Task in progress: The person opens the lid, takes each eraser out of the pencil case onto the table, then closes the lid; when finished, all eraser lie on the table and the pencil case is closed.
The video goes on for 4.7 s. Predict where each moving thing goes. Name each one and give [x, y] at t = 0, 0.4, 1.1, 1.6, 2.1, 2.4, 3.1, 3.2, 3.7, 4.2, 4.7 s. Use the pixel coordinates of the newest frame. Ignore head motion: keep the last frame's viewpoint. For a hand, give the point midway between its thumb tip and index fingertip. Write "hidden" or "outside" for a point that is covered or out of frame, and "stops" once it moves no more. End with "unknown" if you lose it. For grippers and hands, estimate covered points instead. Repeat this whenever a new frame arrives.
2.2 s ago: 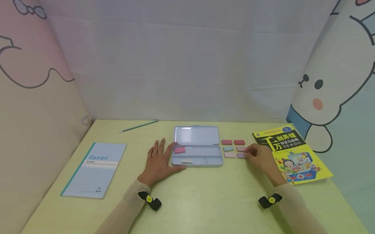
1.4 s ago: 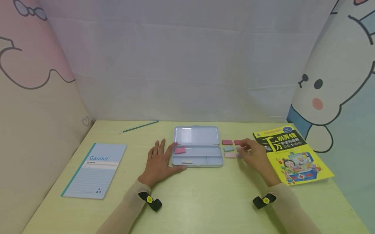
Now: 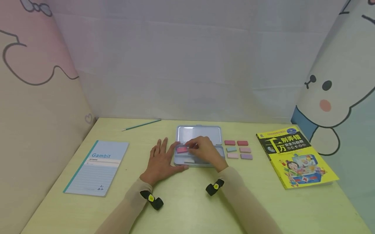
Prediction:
bright pink eraser: [182, 150] [182, 149] [183, 148] [191, 147] [206, 148] [215, 150] [232, 159] [233, 160] [234, 162] stops
right hand: [186, 148] [182, 150] [185, 148] [193, 147] [206, 148] [216, 151] [232, 158] [234, 159] [235, 163] [231, 157] [212, 155]

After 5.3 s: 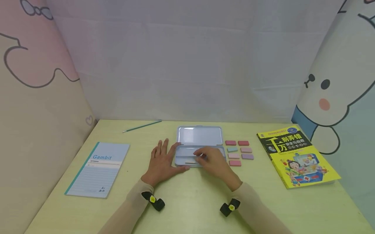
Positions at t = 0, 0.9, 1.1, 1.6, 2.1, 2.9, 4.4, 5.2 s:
white eraser: [190, 162] [190, 162] [191, 162] [191, 162] [192, 161] [221, 157] [249, 164] [248, 163]
right hand: [195, 157] [188, 160] [189, 160] [189, 162] [192, 158] [222, 158] [248, 165] [248, 161]

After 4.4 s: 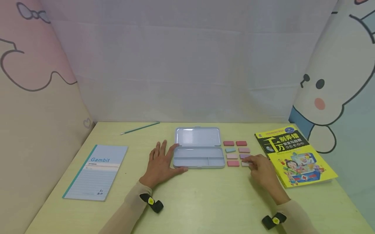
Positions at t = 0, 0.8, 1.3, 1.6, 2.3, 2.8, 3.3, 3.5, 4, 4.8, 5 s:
light blue pencil case: [199, 148] [199, 148] [199, 148] [199, 148] [199, 148] [199, 148] [199, 148] [199, 147] [199, 149] [199, 155] [199, 155]
right hand: [246, 165] [247, 161] [237, 144] [229, 135] [217, 125] [213, 126] [214, 124] [214, 123] [217, 130] [214, 148] [214, 150]

